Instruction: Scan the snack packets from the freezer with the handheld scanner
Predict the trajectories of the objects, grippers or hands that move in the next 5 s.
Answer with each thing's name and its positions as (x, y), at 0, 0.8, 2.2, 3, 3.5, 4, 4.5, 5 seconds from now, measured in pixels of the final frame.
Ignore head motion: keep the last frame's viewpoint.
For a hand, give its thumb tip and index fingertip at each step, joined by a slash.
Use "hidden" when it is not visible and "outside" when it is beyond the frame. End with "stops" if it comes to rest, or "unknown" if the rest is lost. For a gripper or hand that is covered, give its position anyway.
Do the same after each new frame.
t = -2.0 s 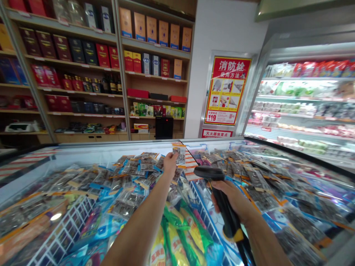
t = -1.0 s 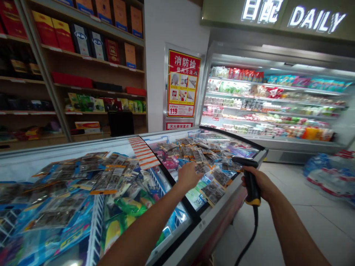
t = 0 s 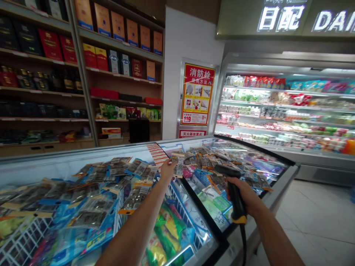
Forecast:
black and yellow barcode scanner: (234, 194) (196, 194) (196, 195) (195, 194) (196, 193) (210, 184) (236, 178) (222, 171)
clear snack packet with orange trim: (178, 165) (168, 162) (167, 163) (166, 164) (166, 162) (153, 160) (146, 172) hidden
left hand: (177, 161)/(176, 160) (167, 156)/(165, 156) (165, 157)/(163, 157) (165, 157)/(162, 158) (165, 157)/(162, 158) (155, 159)/(152, 158) (137, 160)/(136, 153) (185, 152)/(181, 148)
right hand: (226, 178)/(227, 185) (188, 178)/(188, 185) (189, 180)/(188, 186) (188, 178)/(186, 186) (190, 176)/(188, 184) (204, 171)/(204, 177) (229, 166)/(229, 169) (217, 161)/(219, 167)

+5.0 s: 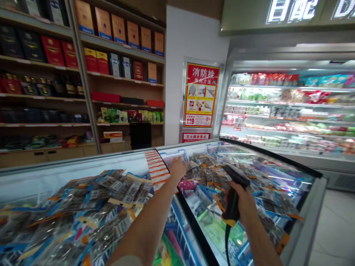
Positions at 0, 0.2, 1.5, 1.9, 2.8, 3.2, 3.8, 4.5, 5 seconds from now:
black and yellow barcode scanner: (234, 195) (233, 194) (221, 205) (214, 207) (201, 212) (200, 215) (210, 207) (241, 208) (244, 212)
small clear snack packet: hidden (187, 166) hidden (167, 163) (165, 164) (165, 165) (159, 169) hidden hidden
left hand: (186, 164)/(182, 158) (195, 164)/(190, 160) unknown
right hand: (227, 181)/(230, 188) (227, 180)/(227, 187) (220, 191)/(215, 193) (209, 188)/(205, 191) (195, 193)/(193, 201) (193, 193)/(193, 202) (202, 189)/(201, 194) (233, 188)/(233, 194) (238, 193)/(237, 198)

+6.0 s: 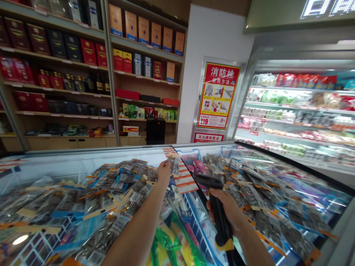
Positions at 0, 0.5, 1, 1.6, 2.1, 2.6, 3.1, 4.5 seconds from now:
black and yellow barcode scanner: (218, 210) (219, 215) (216, 215) (248, 206) (279, 213) (298, 227) (260, 212) (228, 222)
clear snack packet with orange trim: hidden hidden hidden hidden hidden (235, 194) (195, 172) (183, 169)
left hand: (172, 160)/(170, 161) (170, 160)/(169, 160) (170, 159)/(169, 160) (167, 163)/(165, 159) (179, 166)/(177, 158) (235, 192)/(222, 181) (188, 164)/(187, 161) (180, 163)/(178, 160)
right hand: (210, 188)/(207, 194) (211, 191)/(208, 199) (206, 192)/(204, 200) (240, 188)/(239, 194) (271, 194)/(269, 200) (288, 206)/(286, 212) (251, 191)/(249, 197) (219, 198)/(216, 207)

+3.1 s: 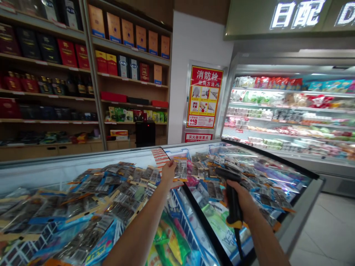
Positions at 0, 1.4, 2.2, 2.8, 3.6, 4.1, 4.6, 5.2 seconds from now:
black and yellow barcode scanner: (232, 197) (204, 209) (220, 200) (254, 205) (245, 200) (220, 206) (196, 213) (198, 214)
clear snack packet with orange trim: (180, 170) (169, 169) (166, 172) hidden hidden hidden hidden hidden
left hand: (174, 163)/(172, 160) (165, 163)/(164, 160) (163, 165)/(162, 162) (167, 166)/(164, 159) unknown
right hand: (225, 181)/(223, 186) (197, 190)/(195, 198) (214, 183)/(213, 190) (247, 188)/(246, 193) (239, 184)/(238, 189) unknown

